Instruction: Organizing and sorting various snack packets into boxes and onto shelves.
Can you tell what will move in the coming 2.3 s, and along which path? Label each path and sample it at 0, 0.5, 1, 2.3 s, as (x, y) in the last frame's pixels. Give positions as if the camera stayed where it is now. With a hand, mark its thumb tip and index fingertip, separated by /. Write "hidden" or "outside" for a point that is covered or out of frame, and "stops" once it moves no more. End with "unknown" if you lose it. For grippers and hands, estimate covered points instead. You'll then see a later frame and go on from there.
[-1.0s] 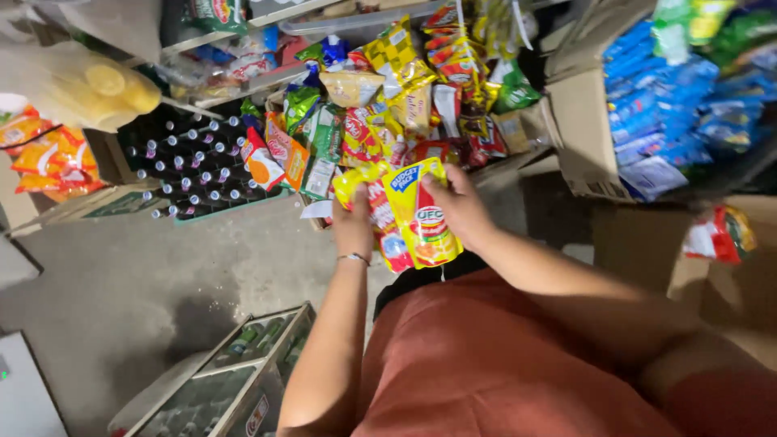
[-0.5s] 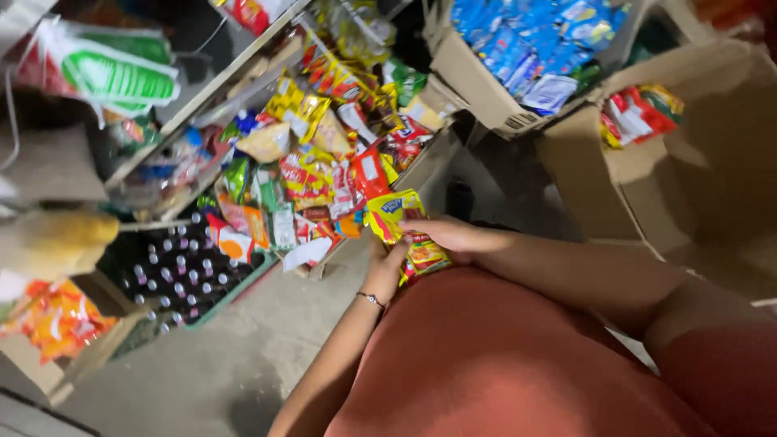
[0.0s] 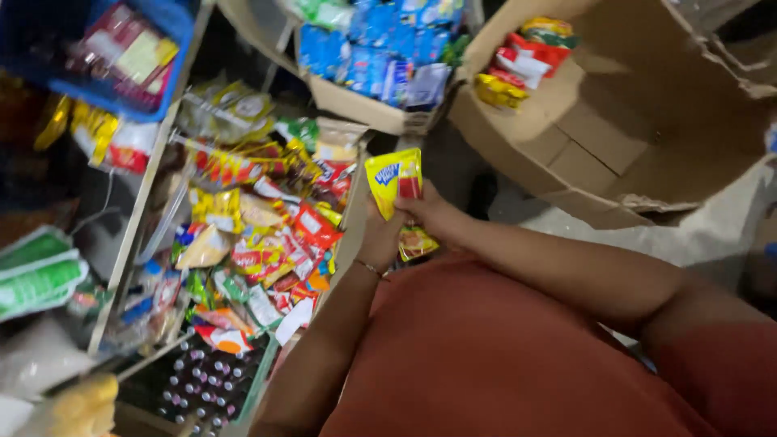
yellow UFC ketchup pouch: (398, 191) (556, 65) (484, 84) (481, 93)
yellow and red sauce pouch: (416, 243) (556, 143) hidden (492, 80)
left hand: (405, 207)/(395, 179) (549, 109)/(545, 98) (472, 110)/(486, 109) (522, 92)/(530, 92)
right hand: (397, 199)/(399, 179) (552, 115)/(557, 69) (499, 108)/(491, 89) (563, 98)/(550, 108)

